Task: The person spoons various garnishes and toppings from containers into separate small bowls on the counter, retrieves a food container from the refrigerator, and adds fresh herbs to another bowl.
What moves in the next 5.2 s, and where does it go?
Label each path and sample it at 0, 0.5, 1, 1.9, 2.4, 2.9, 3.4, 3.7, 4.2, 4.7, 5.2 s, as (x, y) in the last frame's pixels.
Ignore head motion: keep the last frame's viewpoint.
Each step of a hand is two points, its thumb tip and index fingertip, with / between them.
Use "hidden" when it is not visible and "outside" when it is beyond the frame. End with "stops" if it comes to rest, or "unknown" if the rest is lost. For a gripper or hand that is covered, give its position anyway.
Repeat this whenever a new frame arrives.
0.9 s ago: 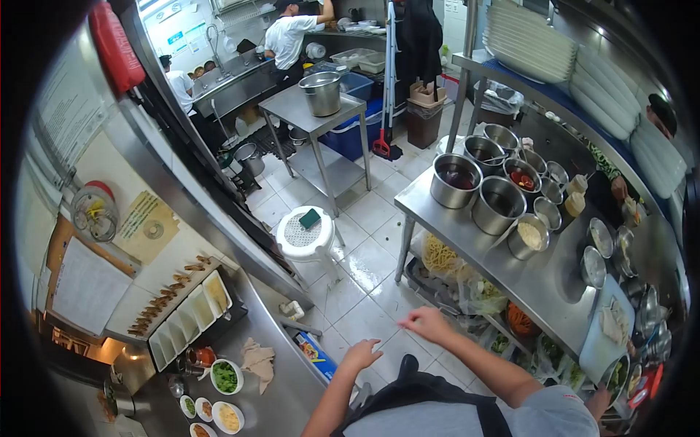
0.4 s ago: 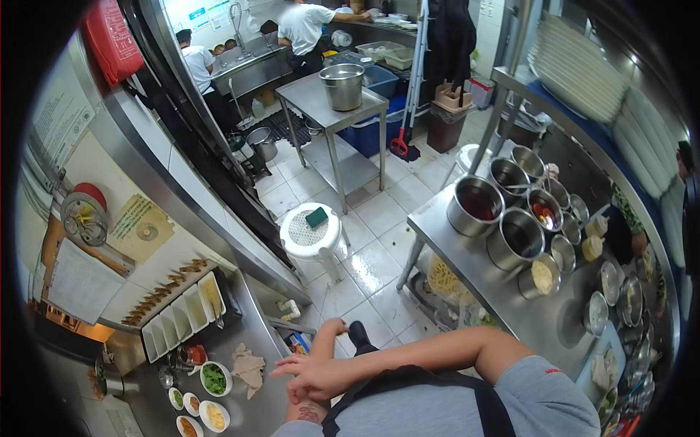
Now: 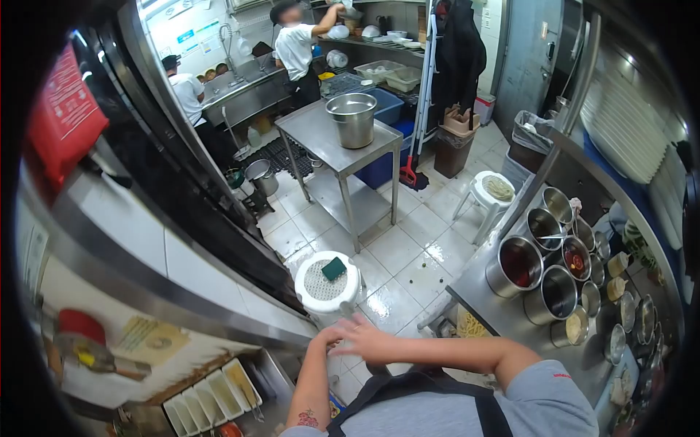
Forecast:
left hand: (340, 336)/(340, 329) (356, 298)/(356, 296) (348, 310)/(345, 311) (351, 226)/(350, 230) (375, 201)/(375, 205) (409, 207)/(407, 211) (417, 220)/(415, 222) (425, 237)/(423, 240) (395, 285)/(389, 289) (400, 363)/(397, 368) (426, 347)/(428, 346)
right hand: (359, 353)/(335, 352) (440, 262)/(435, 251) (448, 223)/(444, 215) (415, 149)/(411, 147) (420, 118)/(416, 119) (413, 95)/(410, 95) (403, 76)/(407, 84) (378, 85)/(381, 95) (403, 211)/(402, 222) (337, 290)/(332, 299) (360, 409)/(360, 416)

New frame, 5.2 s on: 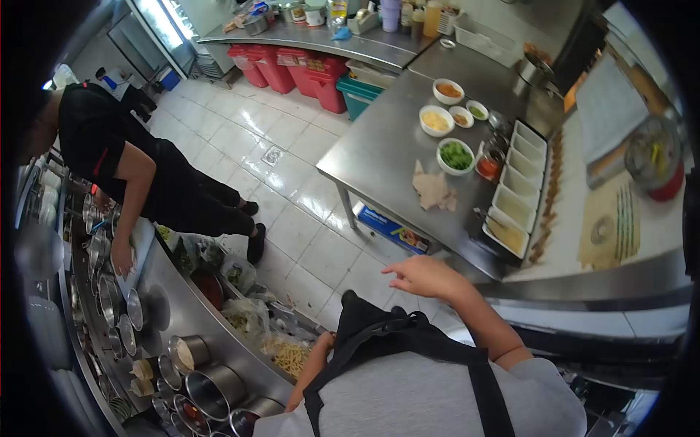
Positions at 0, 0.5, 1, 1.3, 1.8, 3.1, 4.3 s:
left hand: (338, 334)/(337, 333) (285, 271)/(286, 265) (262, 233)/(264, 231) (251, 218)/(252, 216) (260, 141)/(261, 140) (384, 56)/(383, 70) (407, 73)/(414, 80)
right hand: (391, 286)/(387, 273) (317, 215)/(316, 206) (279, 149)/(292, 152) (268, 128)/(276, 128) (292, 104)/(298, 104) (382, 63)/(385, 69) (450, 137)/(456, 139)

